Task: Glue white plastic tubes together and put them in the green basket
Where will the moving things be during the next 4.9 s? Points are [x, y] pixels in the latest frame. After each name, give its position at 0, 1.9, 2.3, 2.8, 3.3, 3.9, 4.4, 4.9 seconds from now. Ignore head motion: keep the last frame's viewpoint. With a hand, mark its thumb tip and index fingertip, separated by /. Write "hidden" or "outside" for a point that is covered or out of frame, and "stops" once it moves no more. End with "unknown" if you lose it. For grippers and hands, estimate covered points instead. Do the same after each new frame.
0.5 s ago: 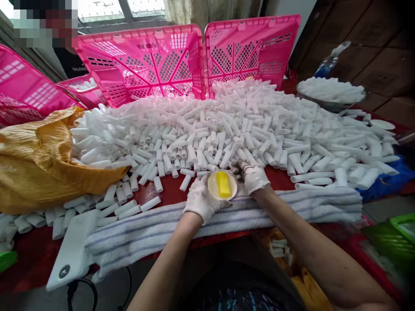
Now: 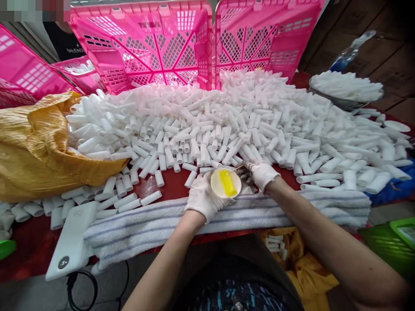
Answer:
thin metal stick: hidden hidden hidden [243, 173] [256, 171] [233, 177] [239, 175] [237, 176]
left hand: [233, 200]/[215, 171] [247, 203]/[234, 182] [230, 203]/[215, 170] [234, 196]/[218, 172] stops
right hand: [242, 161]/[239, 166] [248, 169]/[245, 168] [251, 170]/[248, 170] [259, 172]/[249, 171] [279, 173]/[269, 172] [243, 172]/[239, 172] [247, 174]/[243, 174] [254, 173]/[243, 169]

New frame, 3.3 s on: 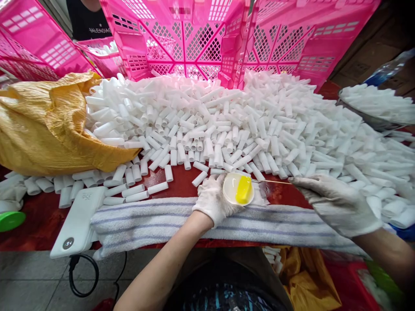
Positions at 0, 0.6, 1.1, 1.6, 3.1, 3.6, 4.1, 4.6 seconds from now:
thin metal stick: [274, 181] [247, 184] [254, 183] [252, 184] [251, 187] [253, 179] [249, 178] [252, 199]
right hand: [300, 189]/[288, 186] [259, 181]/[254, 180] [263, 184]/[258, 182] [272, 184]/[259, 178] [262, 190]/[258, 189] [265, 175]/[260, 179] [265, 193]/[257, 195] [266, 198]/[256, 201]

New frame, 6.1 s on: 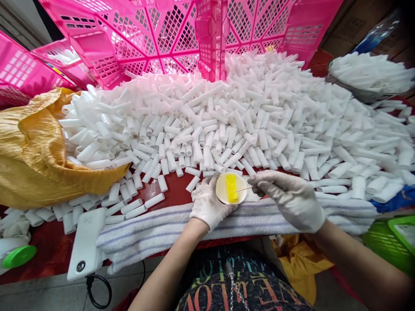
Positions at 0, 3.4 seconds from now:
thin metal stick: [243, 189] [236, 170]
white plastic tube: [193, 184] [203, 186]
left hand: [238, 203]/[220, 173] [210, 187]/[206, 179]
right hand: [255, 185]/[249, 181] [245, 196]/[242, 188]

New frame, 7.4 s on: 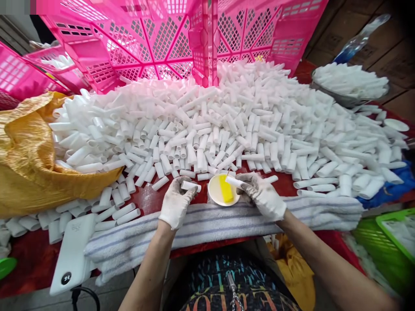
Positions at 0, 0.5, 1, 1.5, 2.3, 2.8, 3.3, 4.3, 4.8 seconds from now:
white plastic tube: [191, 187] [192, 189] [198, 191] [199, 191] [234, 206] [307, 241] hidden hidden hidden
white plastic tube: [235, 182] [232, 187] [234, 192] [236, 198] [246, 208] [319, 233] hidden hidden hidden
white plastic tube: [160, 183] [160, 183] [160, 183] [160, 183] [160, 183] [160, 183] [167, 187] [192, 188] [199, 190]
white plastic tube: [270, 180] [270, 180] [270, 180] [270, 180] [270, 180] [270, 180] [261, 183] [238, 191] [241, 192]
left hand: [198, 186]/[188, 180] [201, 189]/[193, 184] [206, 190]/[197, 187] [209, 191]/[200, 184] [240, 200]/[237, 209] [199, 187]/[196, 180] [171, 188]/[168, 181] [196, 189]/[194, 186] [208, 192]/[198, 186]
right hand: [239, 181]/[235, 179] [237, 192]/[235, 187] unknown

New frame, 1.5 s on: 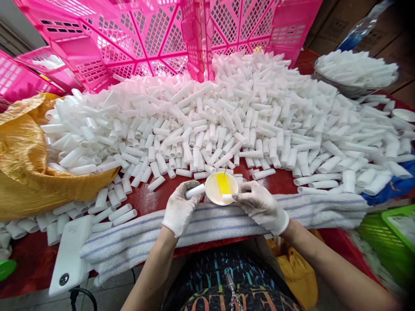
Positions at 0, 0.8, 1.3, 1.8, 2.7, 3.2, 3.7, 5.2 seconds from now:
white plastic tube: [195, 191] [230, 206] [307, 241] hidden hidden hidden hidden hidden
white plastic tube: [232, 198] [243, 208] [320, 233] hidden hidden hidden hidden hidden
white plastic tube: [156, 183] [156, 183] [156, 183] [163, 187] [188, 188] [195, 190] [212, 194] hidden
white plastic tube: [264, 174] [264, 174] [264, 174] [255, 179] [230, 192] [233, 195] [249, 195] hidden
left hand: [204, 191]/[197, 184] [237, 200]/[234, 209] [195, 187]/[192, 179] [168, 188]/[165, 181] [192, 188]/[190, 185] [203, 192]/[194, 186] [223, 197]/[216, 188] [175, 179]/[184, 172]
right hand: [233, 194]/[237, 201] [243, 201]/[245, 207] [299, 207]/[302, 207] unknown

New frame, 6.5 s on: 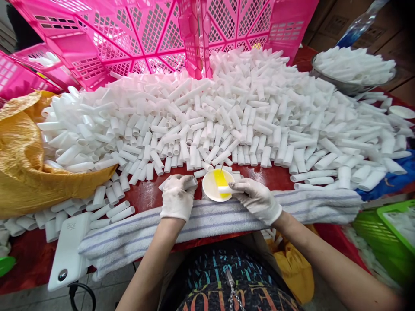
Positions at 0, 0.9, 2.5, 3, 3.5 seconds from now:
white plastic tube: [193, 182] [220, 197] hidden hidden hidden
white plastic tube: [228, 190] [240, 191] hidden hidden hidden
white plastic tube: [165, 183] [165, 183] [166, 179] [187, 182] [191, 186]
white plastic tube: hidden hidden hidden [251, 179] [225, 182]
left hand: [194, 183]/[193, 179] [229, 200]/[223, 189] [164, 182]/[164, 172] [189, 182]/[186, 177] [199, 186]/[190, 181]
right hand: [232, 192]/[229, 186] [244, 180]/[242, 183] [276, 160]/[263, 152] [260, 179]/[249, 167] [232, 182]/[232, 183]

